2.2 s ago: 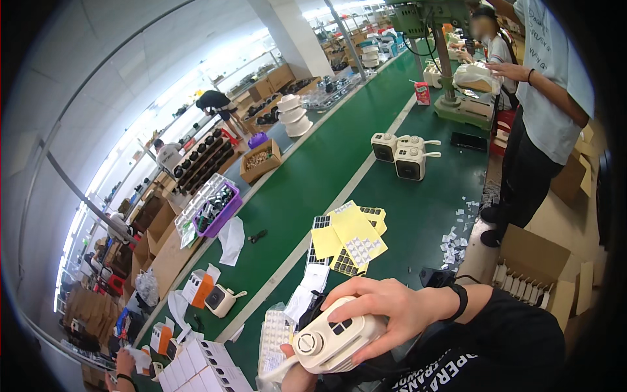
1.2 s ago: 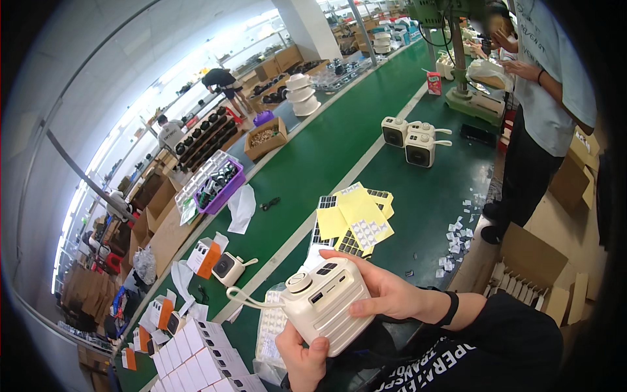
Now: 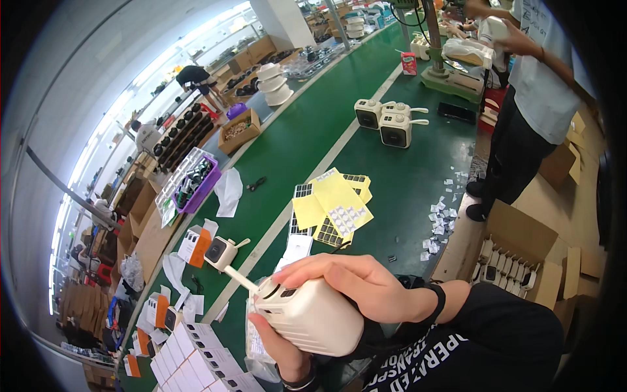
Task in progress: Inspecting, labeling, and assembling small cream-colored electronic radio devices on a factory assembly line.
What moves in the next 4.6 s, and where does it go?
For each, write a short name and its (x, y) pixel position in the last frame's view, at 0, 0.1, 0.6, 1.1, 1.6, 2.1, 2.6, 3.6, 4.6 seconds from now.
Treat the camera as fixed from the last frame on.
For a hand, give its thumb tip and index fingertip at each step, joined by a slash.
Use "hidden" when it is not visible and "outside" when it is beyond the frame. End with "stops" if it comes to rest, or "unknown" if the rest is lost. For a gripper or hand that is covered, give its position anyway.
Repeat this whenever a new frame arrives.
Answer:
cream portable radio: (312, 316) (314, 322) (319, 321) (293, 298) (294, 288) (277, 277) (286, 274) (285, 146) (285, 146)
cream portable radio: (220, 253) (220, 253) (220, 253) (220, 253) (220, 253) (220, 253) (220, 253) (252, 208) (285, 330)
left hand: (245, 320)/(265, 283) (246, 314)/(276, 280) (249, 311)/(280, 275) (237, 331)/(256, 280) (275, 323)/(270, 285) (254, 297)/(291, 268) (292, 298)/(261, 272) (279, 359)/(239, 314) (290, 346)/(259, 307)
right hand: (326, 266)/(295, 287) (335, 280)/(289, 287) (320, 291)/(294, 280) (314, 323)/(285, 273) (324, 324)/(337, 214) (334, 265)/(303, 229) (313, 281)/(294, 245) (256, 229)/(269, 188) (339, 323)/(290, 305)

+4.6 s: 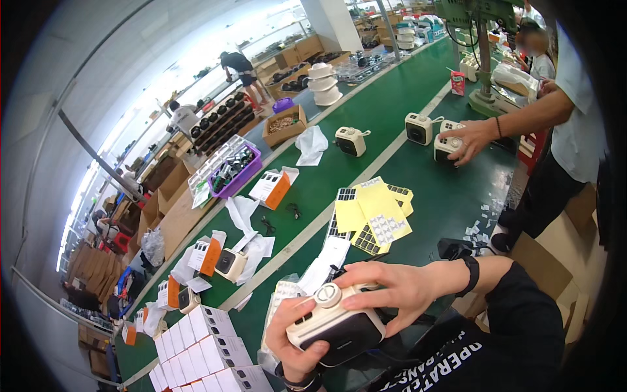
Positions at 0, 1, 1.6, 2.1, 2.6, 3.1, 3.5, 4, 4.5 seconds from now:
cream portable radio: (335, 326) (315, 301) (312, 301) (318, 290) (315, 290) (429, 180) (451, 168) stops
cream portable radio: (230, 265) (230, 265) (230, 265) (230, 265) (230, 265) (230, 265) (230, 265) (253, 243) (203, 293)
left hand: (329, 343)/(303, 301) (269, 298)/(301, 281) (273, 299)/(304, 283) (309, 317)/(290, 275) (294, 320)/(287, 284) (287, 341)/(251, 297) (260, 353)/(218, 311) (228, 374)/(192, 337) (220, 352)/(182, 328)
right hand: (376, 327)/(343, 302) (335, 332)/(330, 241) (332, 333)/(330, 245) (330, 321)/(317, 277) (342, 318)/(342, 238) (433, 193)/(442, 166) (415, 169)/(423, 141) (259, 254)/(272, 221) (283, 251)/(260, 227)

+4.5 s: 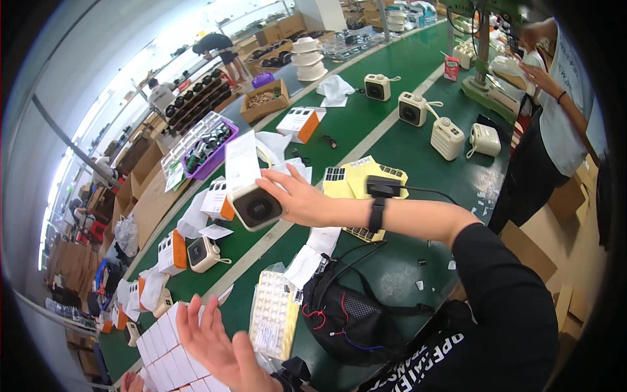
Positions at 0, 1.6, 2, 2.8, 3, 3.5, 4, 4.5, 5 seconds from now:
cream portable radio: (256, 204) (266, 328) (260, 334) (233, 346) (229, 348) (236, 358) (229, 364) (224, 368) (235, 367)
white paper leaflet: (242, 162) (288, 165) stops
left hand: (236, 330)/(176, 305) (231, 322)/(230, 292) (219, 315)/(226, 288) (219, 347)/(202, 318) (215, 352)/(200, 320) (206, 345)/(201, 315) (204, 344)/(204, 316) (197, 351)/(196, 321) (214, 342)/(240, 330)
right hand: (284, 212)/(262, 182) (306, 185)/(308, 159) (320, 273)/(306, 250) (276, 348)/(266, 347) (273, 352)/(267, 353) (264, 357)/(250, 337) (254, 356)/(221, 336) (237, 358)/(209, 315) (258, 390)/(256, 315)

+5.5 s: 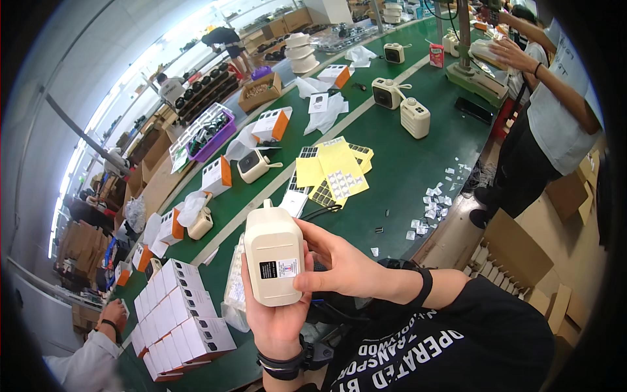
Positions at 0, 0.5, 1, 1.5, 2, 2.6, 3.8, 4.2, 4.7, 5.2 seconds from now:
cream portable radio: (274, 257) (263, 250) (272, 261) (392, 141) (376, 157) stops
cream portable radio: (253, 166) (253, 166) (253, 166) (253, 166) (256, 160) (246, 167) (224, 293) (217, 291) (213, 288) (207, 306)
left hand: (243, 258)/(269, 235) (226, 275)/(244, 246) (246, 292)/(251, 257) (240, 297)/(251, 269) (229, 310)/(238, 289) (227, 311)/(231, 295) (190, 305)/(212, 279) (192, 300)/(221, 276) (195, 310)/(212, 283) (192, 332)/(206, 291)
right hand: (292, 289)/(282, 221) (280, 280)/(263, 211) (286, 269)/(278, 221) (389, 146)/(401, 125) (258, 173)/(279, 143) (265, 172)/(276, 143) (252, 317)/(237, 247) (241, 319)/(234, 251) (232, 318)/(215, 255) (222, 325)/(218, 265)

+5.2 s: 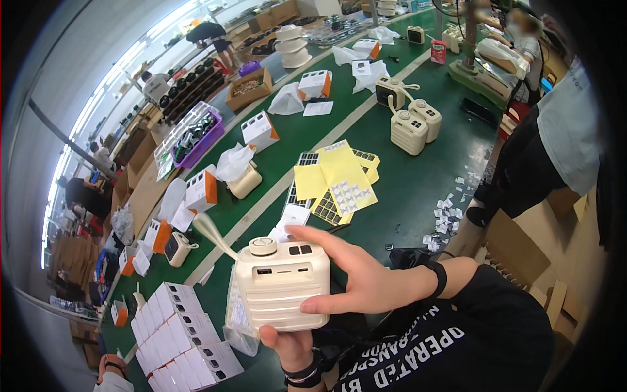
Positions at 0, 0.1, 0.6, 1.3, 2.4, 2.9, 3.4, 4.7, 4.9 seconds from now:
cream portable radio: (284, 286) (290, 282) (390, 157) (361, 193) stops
cream portable radio: (244, 180) (244, 180) (244, 180) (241, 181) (245, 367) (240, 367) (221, 360) (203, 363) (204, 359)
translucent white plastic bag: (234, 162) (234, 162) (234, 162) (234, 163) (231, 178) stops
left hand: (257, 331)/(256, 275) (271, 322)/(255, 278) (256, 333)/(249, 301) (227, 355)/(223, 333) (276, 380)/(226, 338) (253, 373)/(219, 327) (232, 370)/(203, 330) (200, 372)/(214, 327) (198, 370)/(210, 329)
right hand: (307, 309)/(293, 228) (313, 294)/(297, 239) (393, 164)/(400, 137) (245, 193)/(262, 158) (315, 365)/(259, 339) (289, 376)/(242, 339) (245, 349)/(224, 307) (252, 358)/(232, 318) (247, 365)/(232, 317)

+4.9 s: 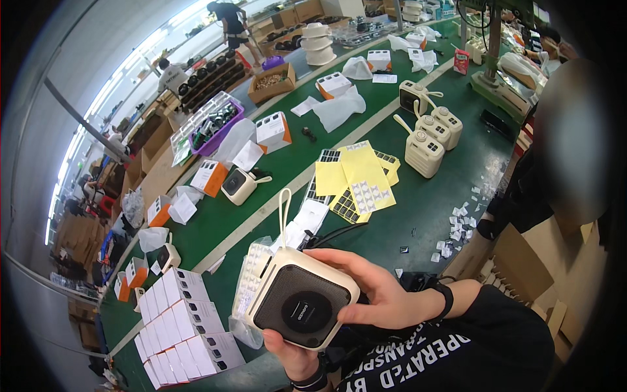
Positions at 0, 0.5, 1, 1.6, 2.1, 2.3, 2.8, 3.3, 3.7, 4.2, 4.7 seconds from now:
cream portable radio: (304, 299) (292, 304) (301, 310) (293, 144) (298, 128) stops
cream portable radio: (238, 185) (238, 185) (238, 185) (238, 185) (247, 166) (250, 168) (234, 252) (279, 334) (260, 307) (262, 298) (281, 292)
left hand: (257, 334)/(273, 282) (232, 339)/(275, 267) (247, 337)/(270, 267) (253, 313)/(262, 283) (243, 314)/(253, 287) (234, 321)/(243, 296) (218, 330)/(208, 304) (294, 356)/(255, 327) (224, 304)/(242, 284) (239, 296)/(268, 275) (239, 319)/(257, 282)
right hand: (335, 315)/(315, 259) (322, 360)/(303, 336) (315, 320)/(281, 264) (303, 149)/(314, 126) (260, 176)/(279, 150) (255, 185)/(266, 159) (273, 266)/(243, 248) (324, 342)/(286, 342) (298, 325)/(278, 249) (290, 324)/(282, 248) (298, 327)/(282, 262)

